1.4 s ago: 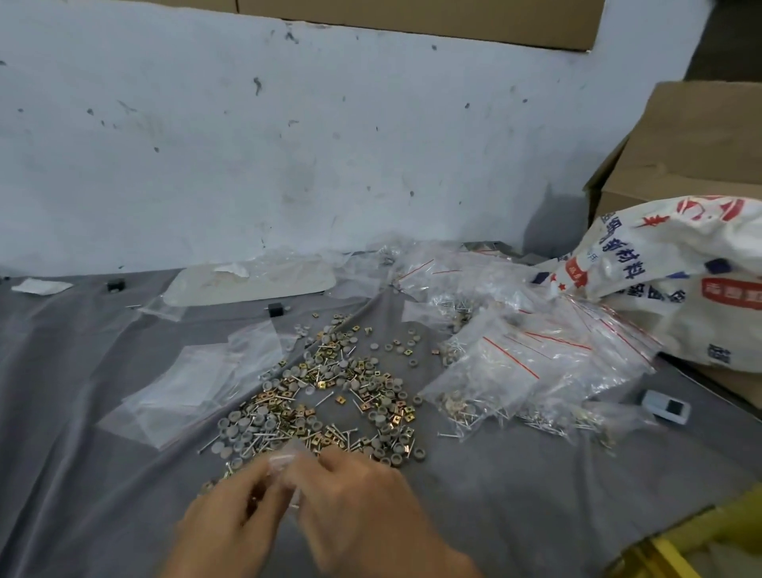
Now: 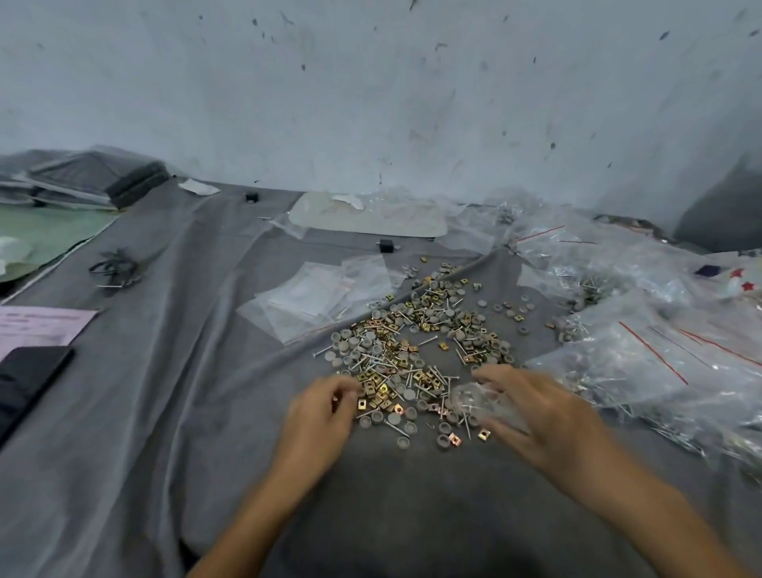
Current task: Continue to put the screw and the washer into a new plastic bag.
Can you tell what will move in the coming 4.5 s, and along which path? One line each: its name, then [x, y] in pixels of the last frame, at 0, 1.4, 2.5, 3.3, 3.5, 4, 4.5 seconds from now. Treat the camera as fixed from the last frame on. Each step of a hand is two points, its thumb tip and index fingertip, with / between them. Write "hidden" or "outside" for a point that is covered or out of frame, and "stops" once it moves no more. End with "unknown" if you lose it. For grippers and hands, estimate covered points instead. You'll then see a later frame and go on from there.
small clear zip bag: [486, 405] [439, 373] [439, 368] [441, 368] stops
left hand: [353, 391]/[363, 389] [352, 340]/[357, 332] [404, 338]/[423, 333] [411, 341]/[420, 320] [425, 349]/[432, 325] [428, 336]/[431, 324] [425, 343]/[427, 331]
right hand: [483, 435]/[475, 380] [432, 385]/[434, 350] [426, 374]/[429, 340] [430, 374]/[433, 340] [429, 376]/[431, 342] [432, 375]/[436, 342] [432, 372]/[437, 340]

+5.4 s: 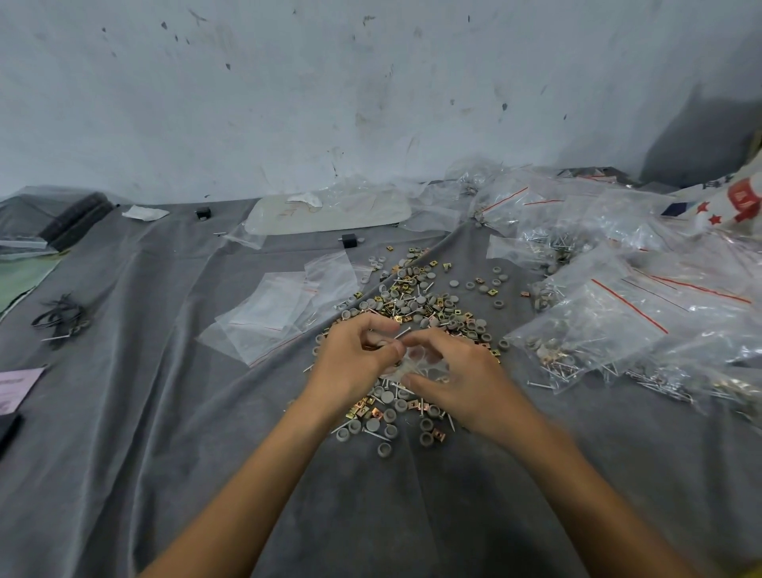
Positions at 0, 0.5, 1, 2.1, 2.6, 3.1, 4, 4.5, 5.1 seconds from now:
small clear zip bag: [417, 368] [414, 372] [409, 372] [417, 371] [415, 363] [416, 363] [420, 363] [434, 361] [442, 367]
left hand: [401, 346]/[400, 331] [395, 350]/[402, 338] [385, 343]/[390, 336] [397, 350]/[412, 316] [388, 385]/[382, 386] [392, 389]/[386, 379] [395, 339]/[398, 347] [374, 363]/[379, 369] [412, 366]/[404, 358]
right hand: [401, 379]/[401, 344] [399, 379]/[399, 347] [401, 382]/[401, 348] [400, 377]/[403, 344] [413, 371]/[413, 340] [412, 371]/[412, 328] [410, 371]/[409, 334] [426, 364]/[426, 334] [438, 367]/[436, 337]

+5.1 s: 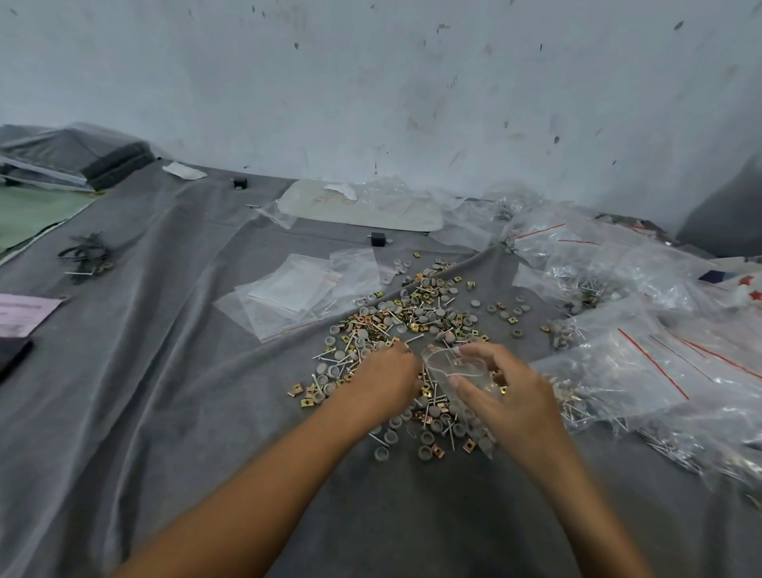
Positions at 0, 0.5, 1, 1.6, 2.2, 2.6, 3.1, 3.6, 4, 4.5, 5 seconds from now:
left hand: [421, 376]/[414, 366] [440, 389]/[435, 366] [423, 386]/[425, 377] [434, 333]/[441, 335] [408, 389]/[412, 389] [405, 399]/[401, 401] [415, 349]/[418, 343] [435, 353]/[449, 348] [440, 348]/[452, 337] [431, 395]/[417, 391] [433, 392]/[426, 383]

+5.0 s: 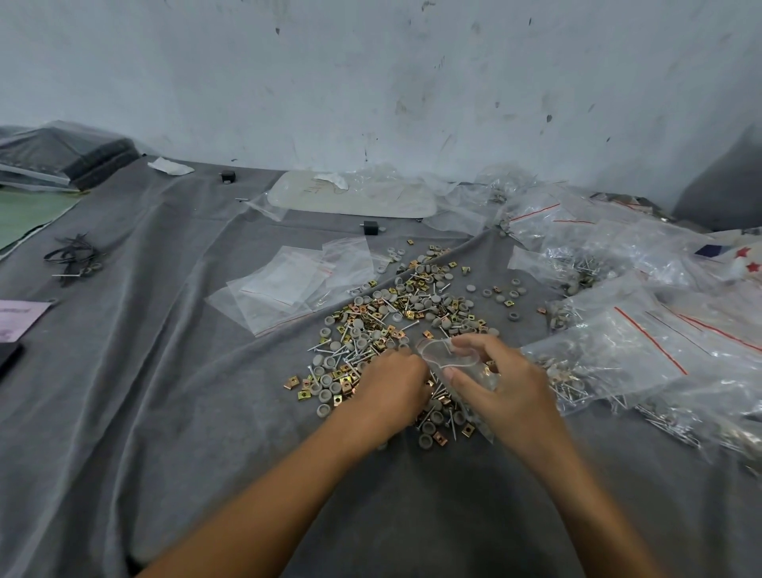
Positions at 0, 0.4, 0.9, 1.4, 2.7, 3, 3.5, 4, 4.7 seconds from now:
small clear zip bag: [452, 371] [455, 371] [454, 372] [458, 375] [459, 375] [456, 375] [461, 374] [480, 383] [477, 376]
left hand: [430, 379]/[423, 369] [426, 381]/[426, 377] [414, 328]/[430, 325] [446, 339]/[459, 327] [413, 374]/[413, 376] [410, 327]/[422, 330] [425, 317]/[432, 319] [409, 374]/[402, 343] [391, 327]/[400, 328]
right hand: [447, 375]/[449, 345] [450, 374]/[455, 345] [449, 374]/[453, 346] [450, 373]/[455, 343] [453, 376]/[457, 346] [449, 375]/[454, 346] [454, 373]/[460, 342] [476, 394]/[487, 358] [474, 385]/[482, 351]

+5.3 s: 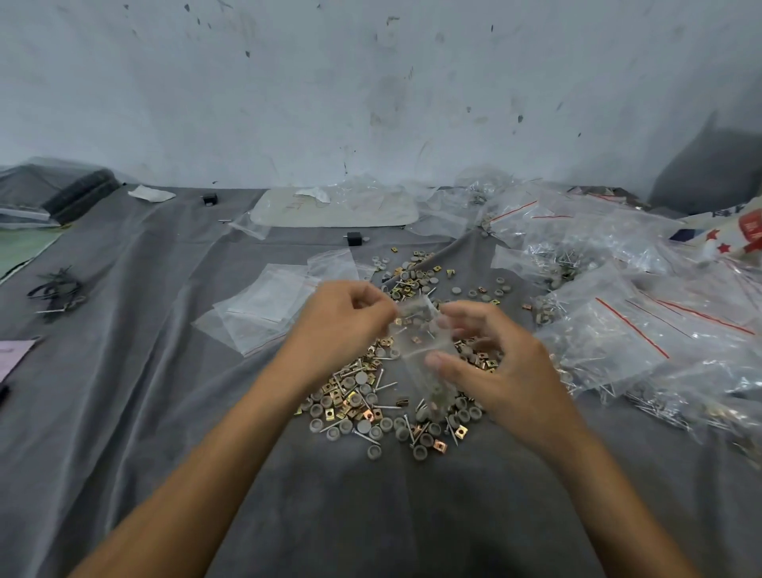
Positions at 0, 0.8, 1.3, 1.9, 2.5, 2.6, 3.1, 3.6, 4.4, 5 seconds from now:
small clear zip bag: [426, 354] [365, 340] [371, 341] [369, 339] [366, 340] [367, 339] [370, 339] [364, 342] [378, 339] [394, 318]
thin silver screws: hidden hidden hidden hidden [427, 283] [411, 272] hidden hidden hidden hidden
left hand: [394, 305]/[396, 317] [350, 303]/[347, 318] [363, 297]/[364, 313] [359, 298]/[362, 310] [359, 299]/[361, 311] [361, 299]/[364, 311] [360, 299]/[364, 311] [356, 299]/[356, 312] [347, 327]/[346, 323] [363, 272]/[365, 282]
right hand: [430, 354]/[440, 308] [437, 357]/[427, 355] [372, 280]/[360, 273] [441, 410]/[429, 397] [439, 290]/[435, 296] [424, 278]/[418, 282] [399, 276]/[397, 276] [424, 310]/[430, 320] [386, 308]/[394, 308] [369, 270]/[371, 274]

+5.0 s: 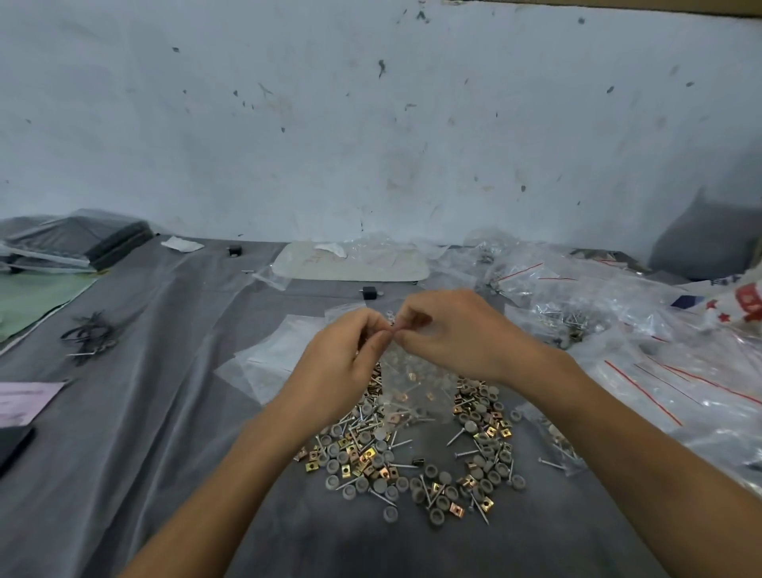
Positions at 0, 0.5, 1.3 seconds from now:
small clear zip bag: [417, 377] [407, 351] [754, 494]
left hand: [389, 333]/[391, 342] [372, 315]/[372, 327] [431, 318]/[434, 310]
right hand: [395, 331]/[396, 334] [436, 318]/[448, 323] [718, 441]/[746, 461]

